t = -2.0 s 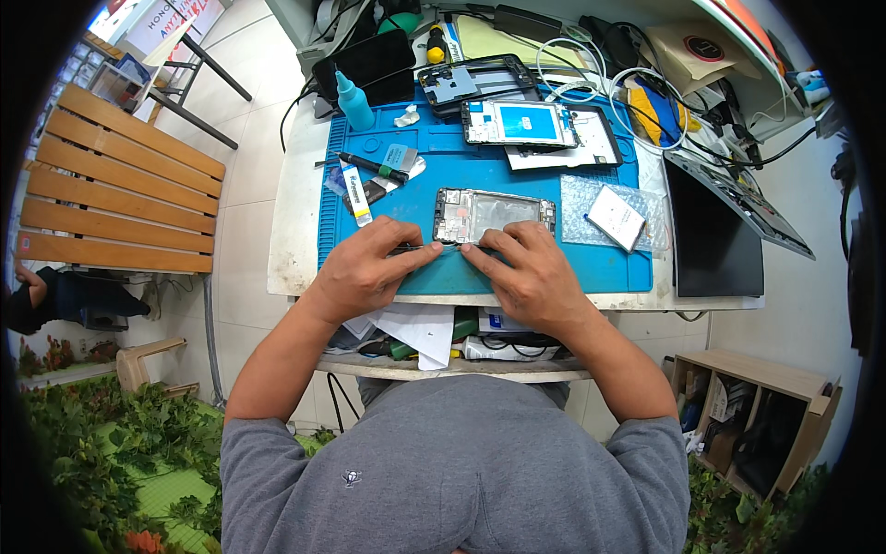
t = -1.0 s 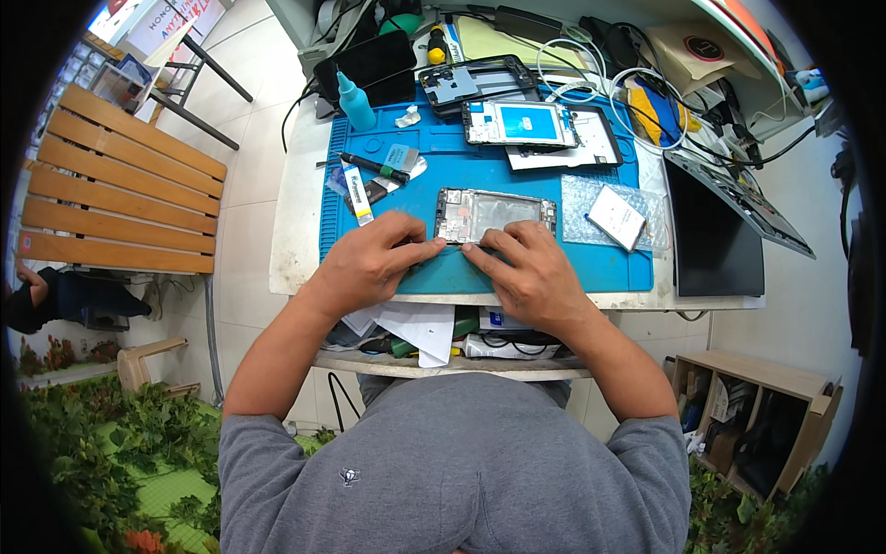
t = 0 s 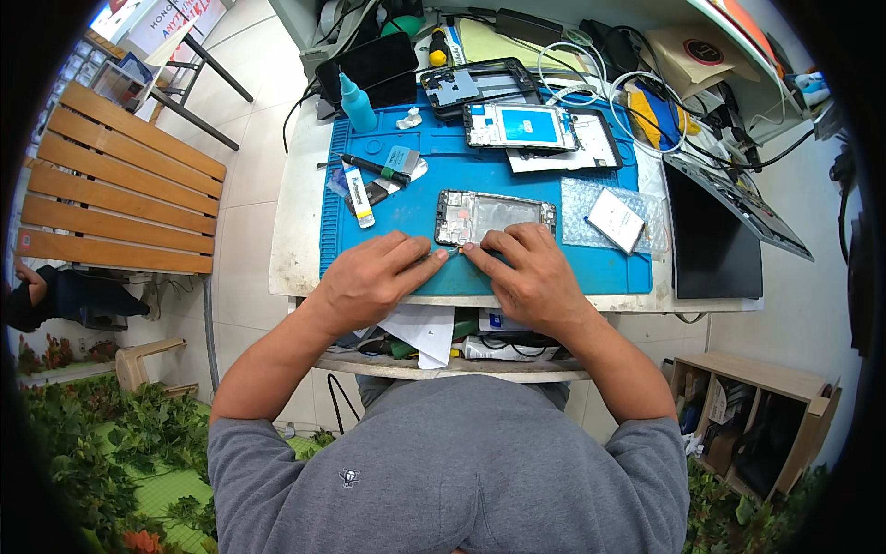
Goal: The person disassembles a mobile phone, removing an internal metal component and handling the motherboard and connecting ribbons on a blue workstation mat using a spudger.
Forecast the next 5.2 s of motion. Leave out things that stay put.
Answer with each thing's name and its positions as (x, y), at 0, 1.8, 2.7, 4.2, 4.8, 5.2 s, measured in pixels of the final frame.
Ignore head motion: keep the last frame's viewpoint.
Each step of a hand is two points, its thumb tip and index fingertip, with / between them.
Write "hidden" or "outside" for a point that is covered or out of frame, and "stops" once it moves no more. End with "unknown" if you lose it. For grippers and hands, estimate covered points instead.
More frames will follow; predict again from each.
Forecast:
left hand: (412, 276)/(442, 252) (412, 262)/(444, 249) (410, 268)/(444, 253) (412, 259)/(442, 247) stops
right hand: (499, 272)/(469, 248) (490, 273)/(472, 249) (489, 272)/(471, 250) (490, 258)/(479, 243) (474, 253)/(473, 246) (477, 259)/(474, 251)

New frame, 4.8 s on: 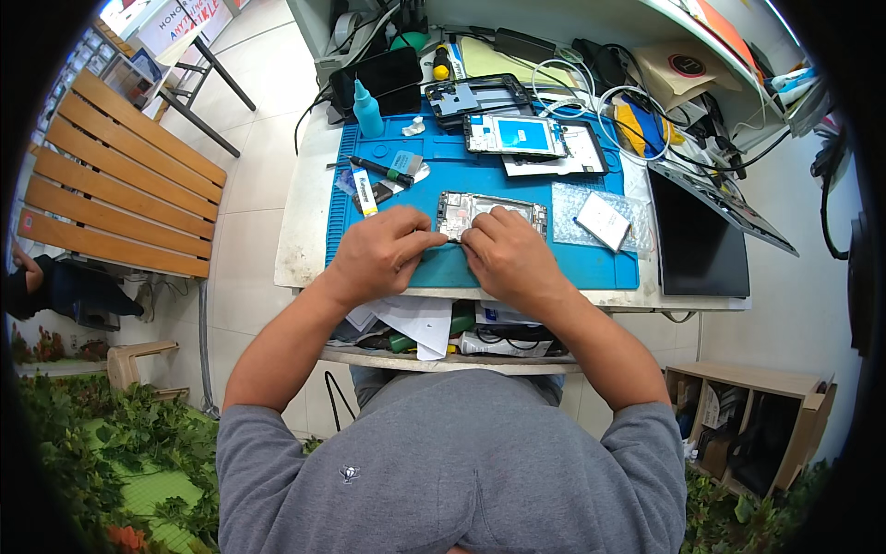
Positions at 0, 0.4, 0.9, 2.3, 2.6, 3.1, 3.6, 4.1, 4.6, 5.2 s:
left hand: (414, 251)/(440, 239) (415, 257)/(443, 245) (412, 251)/(440, 241) (416, 258)/(440, 247) (416, 258)/(439, 248) (403, 242)/(422, 227) (443, 251)/(448, 236) (447, 254)/(450, 245) (448, 249)/(448, 243) (454, 243)/(447, 241)

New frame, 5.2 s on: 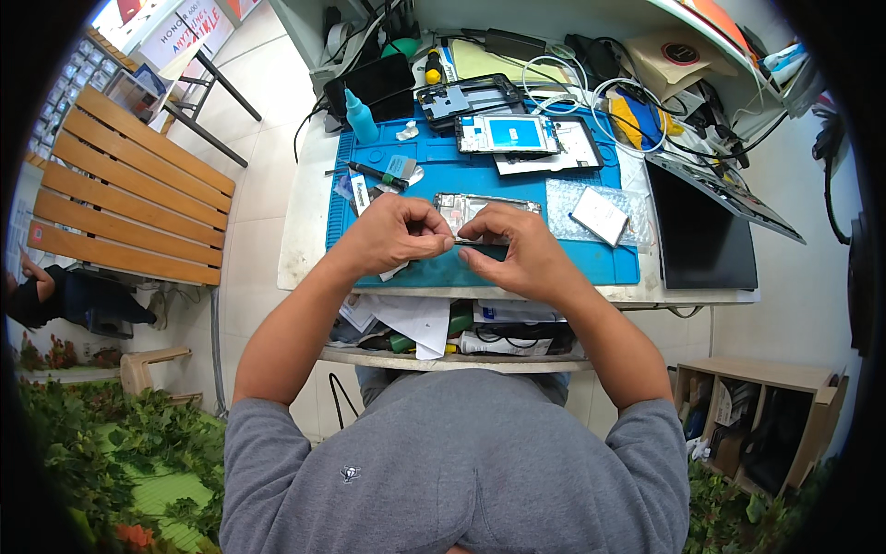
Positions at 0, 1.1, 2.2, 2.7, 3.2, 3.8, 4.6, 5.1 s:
grey metal phone frame: (485, 216) (485, 216) (485, 216) (485, 216) (479, 221) (608, 199) hidden hidden
small flex ribbon cable: (462, 241) (470, 200) (469, 215) (462, 209) (441, 205) (414, 201) (428, 197) (431, 190)
left hand: (449, 243)/(444, 241) (462, 198)/(457, 208) (464, 217)/(445, 197) (453, 212)/(434, 187) (434, 204)/(415, 176) (408, 202)/(393, 175) (425, 202)/(403, 177) (424, 195)/(405, 172)
right hand: (466, 254)/(467, 240) (477, 207)/(473, 209) (474, 219)/(475, 220) (490, 212)/(496, 222) (494, 248)/(487, 196) (590, 226)/(625, 212) (526, 156)/(530, 111) (527, 150)/(517, 100)

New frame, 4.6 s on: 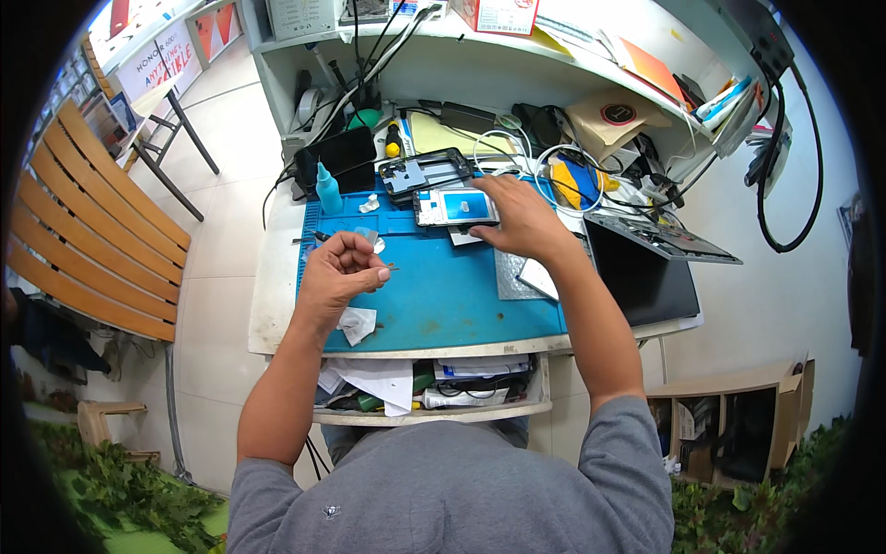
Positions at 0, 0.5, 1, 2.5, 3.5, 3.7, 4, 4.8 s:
phone screen assembly with blue film: (458, 206) (465, 194) (451, 294) stops
small flex ribbon cable: (390, 267) (392, 261) (400, 283) (386, 294) (388, 277) (384, 269) (393, 257) hidden
white phone battery: (539, 278) (539, 278) (539, 278) (562, 264) (575, 262) stops
clear bubble wrap sleeve: (523, 274) (523, 274) (523, 274) (523, 274) (529, 265) (535, 259) (538, 253) (542, 293)
left hand: (388, 273)/(367, 249) (387, 266)/(368, 244) (394, 289)/(375, 261) (383, 297)/(367, 274) (384, 282)/(369, 260) (382, 273)/(370, 255) (392, 261)/(381, 245) (415, 325)/(432, 268)
right hand: (476, 226)/(480, 184) (477, 220)/(469, 173) (464, 324)/(462, 277) (538, 284)/(550, 248) (537, 282)/(542, 279) (541, 274)/(544, 272) (543, 275)/(549, 271) (553, 312)/(558, 309)

